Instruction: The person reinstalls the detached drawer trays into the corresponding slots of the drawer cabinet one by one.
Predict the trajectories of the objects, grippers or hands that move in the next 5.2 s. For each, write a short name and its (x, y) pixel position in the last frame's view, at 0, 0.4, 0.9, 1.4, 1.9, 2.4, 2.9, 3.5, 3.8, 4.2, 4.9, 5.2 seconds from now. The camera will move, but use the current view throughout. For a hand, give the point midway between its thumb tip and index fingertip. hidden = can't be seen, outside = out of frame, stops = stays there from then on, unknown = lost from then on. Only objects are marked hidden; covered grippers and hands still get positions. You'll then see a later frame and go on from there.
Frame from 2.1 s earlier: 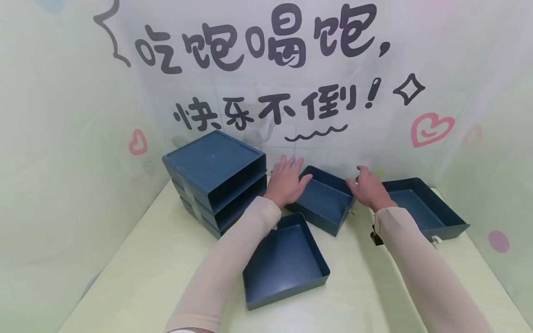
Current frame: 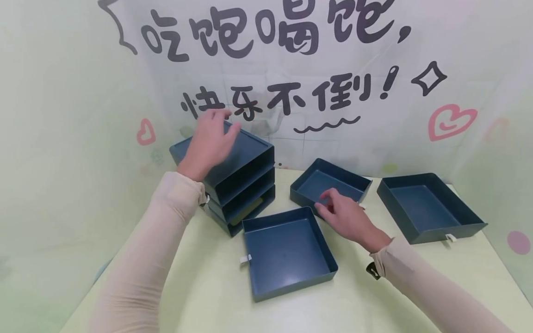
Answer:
dark blue drawer tray with white pull tab: (288, 253) (288, 253) (288, 253) (288, 253) (288, 253) (288, 253) (288, 252) (288, 248) (289, 247) (286, 242) stops
left hand: (227, 117) (208, 120) (189, 125) (181, 132) (177, 136) (177, 139) (179, 143) (183, 142) stops
right hand: (311, 203) (292, 219) (269, 250) (250, 275) (243, 286) (243, 290) (243, 288) (254, 288) (260, 290) (277, 285) (300, 279) (303, 277)

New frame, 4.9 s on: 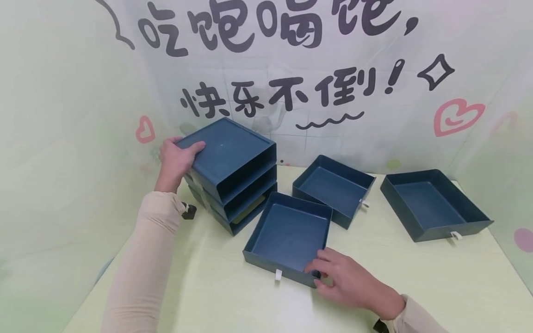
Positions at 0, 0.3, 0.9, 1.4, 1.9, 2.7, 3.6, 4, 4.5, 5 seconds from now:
right hand: (303, 279) (306, 277) (317, 273) (329, 259) (333, 242) (339, 247) (311, 270) (310, 270) (310, 268) (307, 263)

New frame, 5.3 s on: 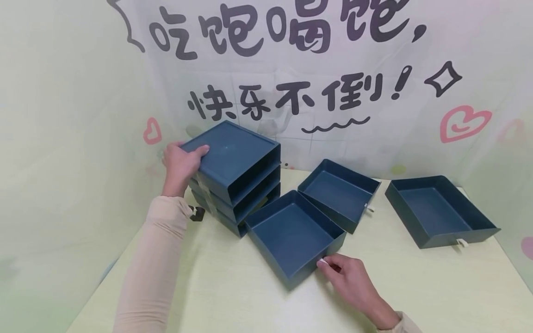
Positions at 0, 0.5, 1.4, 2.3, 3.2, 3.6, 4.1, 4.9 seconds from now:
dark blue drawer tray with white pull tab: (294, 238) (289, 235) (285, 231) (277, 226) (272, 222) (270, 220) (267, 219) (264, 217)
right hand: (312, 266) (309, 262) (305, 254) (297, 244) (288, 237) (286, 233) (281, 230) (274, 225)

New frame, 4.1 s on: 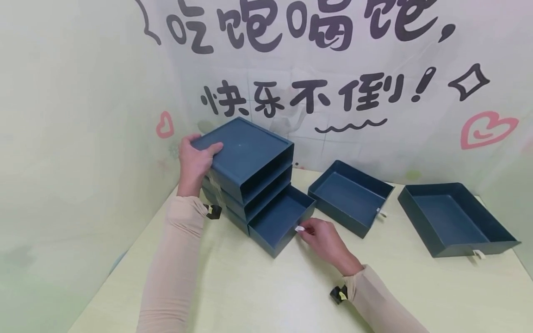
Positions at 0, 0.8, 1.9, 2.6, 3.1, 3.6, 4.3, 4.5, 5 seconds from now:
dark blue drawer tray with white pull tab: (277, 218) (275, 217) (271, 213) (269, 212) stops
right hand: (291, 231) (284, 225) (274, 217) (271, 215) (269, 212) (268, 211) (267, 211) (267, 209) (286, 194)

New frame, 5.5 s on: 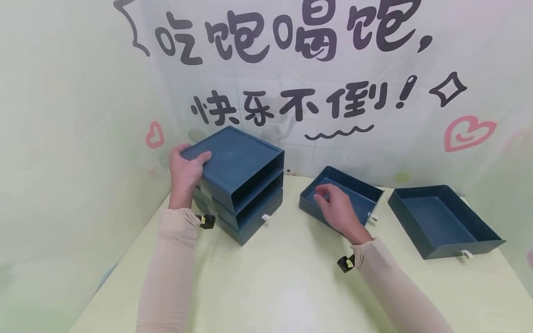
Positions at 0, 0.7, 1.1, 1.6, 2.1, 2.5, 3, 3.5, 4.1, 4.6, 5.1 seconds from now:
right hand: (308, 192) (353, 193) (368, 197) (369, 209) (364, 216) (364, 217) (364, 217) (362, 216) (362, 214) stops

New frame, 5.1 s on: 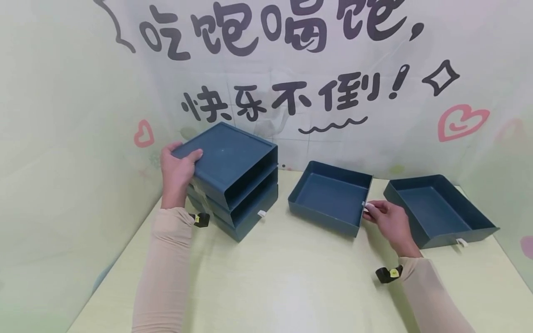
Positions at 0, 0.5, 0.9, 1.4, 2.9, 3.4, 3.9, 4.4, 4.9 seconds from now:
dark blue drawer tray with white pull tab: (331, 198) (327, 196) (324, 197) (318, 198) (298, 207) (292, 205) (287, 203) (283, 202) (281, 203)
right hand: (359, 205) (359, 203) (357, 203) (352, 202) (333, 210) (327, 209) (322, 208) (315, 208) (311, 209)

